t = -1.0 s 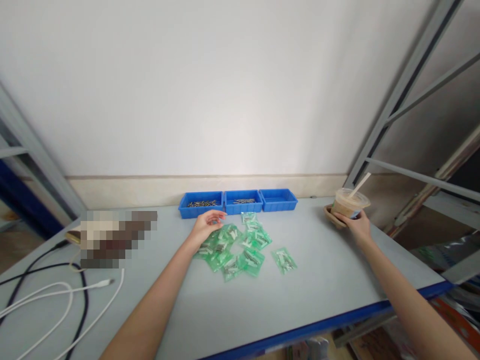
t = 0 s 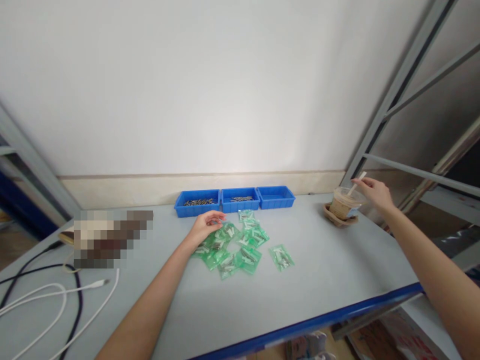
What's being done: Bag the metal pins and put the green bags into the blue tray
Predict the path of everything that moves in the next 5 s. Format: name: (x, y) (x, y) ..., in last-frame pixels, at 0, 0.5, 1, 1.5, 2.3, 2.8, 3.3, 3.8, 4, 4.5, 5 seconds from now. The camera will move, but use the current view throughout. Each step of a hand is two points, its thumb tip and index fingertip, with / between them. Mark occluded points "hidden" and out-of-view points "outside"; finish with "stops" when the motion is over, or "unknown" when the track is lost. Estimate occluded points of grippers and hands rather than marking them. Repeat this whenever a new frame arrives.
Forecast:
green bag of pins: (246, 216) (246, 216) (246, 216) (246, 216) (246, 216) (246, 216) (246, 216) (246, 216) (246, 216) (235, 220) (236, 216)
left hand: (223, 226)/(224, 217) (225, 225)/(226, 218) (226, 223)/(225, 219) (227, 225)/(226, 218) (227, 227)/(227, 220) (229, 228)/(228, 221) (231, 227)/(231, 222) (233, 236)/(233, 221) (231, 236)/(232, 221) (232, 230)/(232, 209) (232, 219)/(231, 220)

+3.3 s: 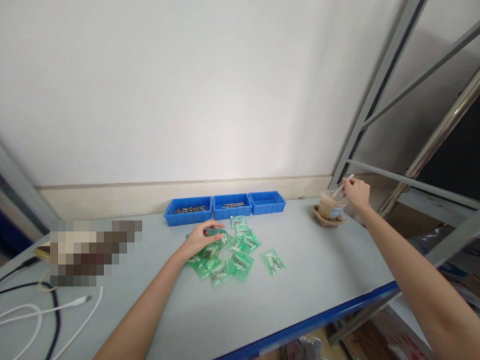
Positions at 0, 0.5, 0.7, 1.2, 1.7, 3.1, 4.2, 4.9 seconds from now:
green bag of pins: (239, 222) (239, 222) (239, 222) (227, 228) (228, 223) (258, 206) stops
green bag of pins: hidden hidden hidden hidden hidden (233, 228) outside outside
left hand: (224, 235)/(224, 229) (226, 243)/(226, 228) (224, 244)/(224, 229) (225, 237)/(224, 216) (225, 227)/(224, 227) (224, 232)/(225, 231) (218, 227)/(219, 233) (225, 234)/(226, 239)

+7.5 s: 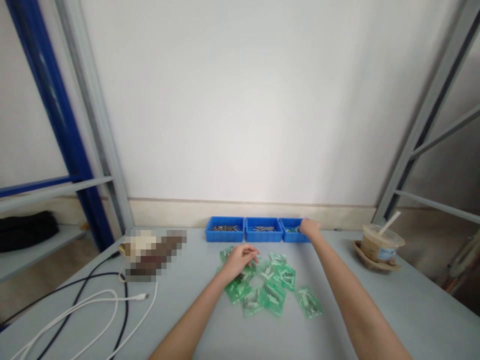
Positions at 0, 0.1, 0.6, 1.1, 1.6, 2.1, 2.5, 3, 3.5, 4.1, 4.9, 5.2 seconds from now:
green bag of pins: (287, 275) (287, 275) (285, 274) (276, 254) (266, 257) (270, 251) (270, 252) (283, 227) (293, 227) (295, 230) (295, 230) hidden
green bag of pins: (308, 302) (308, 302) (308, 302) (308, 302) (308, 302) (308, 302) (308, 302) (308, 302) (308, 302) (300, 284) (270, 252) (290, 230)
left hand: (259, 253)/(259, 256) (259, 253)/(259, 256) (259, 254)/(260, 258) (269, 263)/(268, 255) (262, 253)/(267, 253) (262, 246)/(262, 248) (264, 251)/(264, 249) (258, 243)/(259, 247) (255, 248)/(257, 251) (265, 257)/(266, 261) (266, 255)/(266, 260) (263, 260)/(262, 252)
right hand: (302, 228)/(302, 227) (301, 224)/(303, 224) (281, 269)/(283, 258) (279, 246)/(280, 245) (273, 257)/(272, 253) (275, 251)/(274, 244) (277, 252)/(276, 248) (285, 228)/(287, 230) (292, 227)/(297, 224) (302, 297)/(298, 279) (272, 253)/(271, 256) (291, 228)/(292, 232)

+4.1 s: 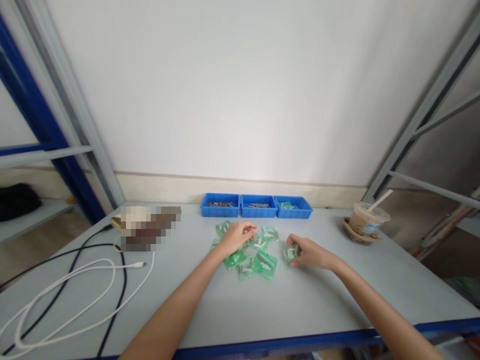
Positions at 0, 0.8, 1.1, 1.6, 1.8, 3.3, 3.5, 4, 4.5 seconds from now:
green bag of pins: (291, 253) (264, 225) (284, 207) (290, 205) (290, 205) (290, 205) (290, 205) hidden hidden
green bag of pins: (269, 233) (269, 233) (269, 233) (269, 233) (269, 233) (266, 228) (265, 228) (288, 203) (290, 205)
green bag of pins: hidden hidden (263, 244) (263, 244) (263, 244) (263, 244) (263, 244) (257, 235) (253, 226)
left hand: (258, 230)/(259, 234) (260, 228)/(259, 233) (256, 233)/(255, 226) (249, 237)/(253, 226) (248, 235)/(253, 225) (261, 226)/(260, 222) (255, 221)/(254, 218) (262, 246)/(262, 234) (254, 231)/(253, 223)
right hand: (291, 263)/(288, 249) (265, 226)/(264, 230) (285, 205)/(285, 209) (298, 204)/(303, 203) (294, 199)/(297, 201) (267, 228)/(263, 222) (268, 221)/(268, 220) (288, 204)/(290, 202) (257, 233)/(257, 229)

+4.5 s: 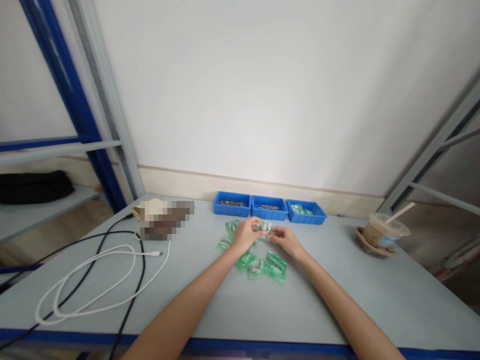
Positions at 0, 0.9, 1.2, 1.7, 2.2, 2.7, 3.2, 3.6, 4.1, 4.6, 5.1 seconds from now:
green bag of pins: (264, 228) (270, 223) (307, 204) (305, 210) (305, 210) (305, 210) (305, 210) hidden hidden hidden hidden
green bag of pins: (275, 267) (275, 267) (275, 267) (275, 267) (273, 264) (271, 232) (275, 228) (303, 204) (304, 207) (304, 211) (304, 211)
left hand: (265, 233)/(263, 225) (269, 225)/(267, 220) (267, 225)/(267, 225) (265, 227)/(266, 232) (269, 232)/(266, 236) (263, 233)/(265, 232) (270, 227)/(267, 230) (262, 221)/(263, 224) (259, 220)/(261, 225) (258, 222)/(257, 220) (261, 225)/(264, 224)
right hand: (268, 235)/(267, 231) (275, 225)/(276, 234) (309, 201)/(308, 209) (312, 206)/(318, 207) (278, 276)/(276, 257) (274, 235)/(278, 234) (277, 229)/(277, 225) (304, 203)/(305, 202) (291, 210)/(293, 213) (261, 236)/(267, 231) (273, 225)/(272, 224)

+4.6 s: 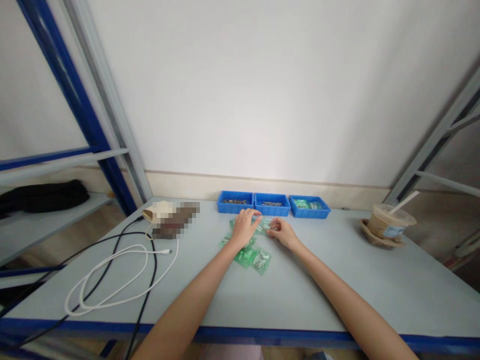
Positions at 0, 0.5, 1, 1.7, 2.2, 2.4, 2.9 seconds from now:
green bag of pins: (263, 227) (267, 221) (281, 207) (305, 204) stops
green bag of pins: hidden hidden hidden (251, 225) (257, 231) (262, 224) (271, 220)
left hand: (260, 218)/(260, 215) (263, 220)/(266, 219) (265, 220)/(265, 221) (247, 223)/(242, 214) (256, 229)/(251, 216) (261, 226)/(253, 228) (264, 218)/(267, 219)
right hand: (264, 230)/(270, 226) (275, 220)/(274, 219) (286, 207)/(287, 213) (302, 200)/(304, 201) (261, 232)/(263, 228) (266, 228)/(267, 224) (280, 220)/(276, 221)

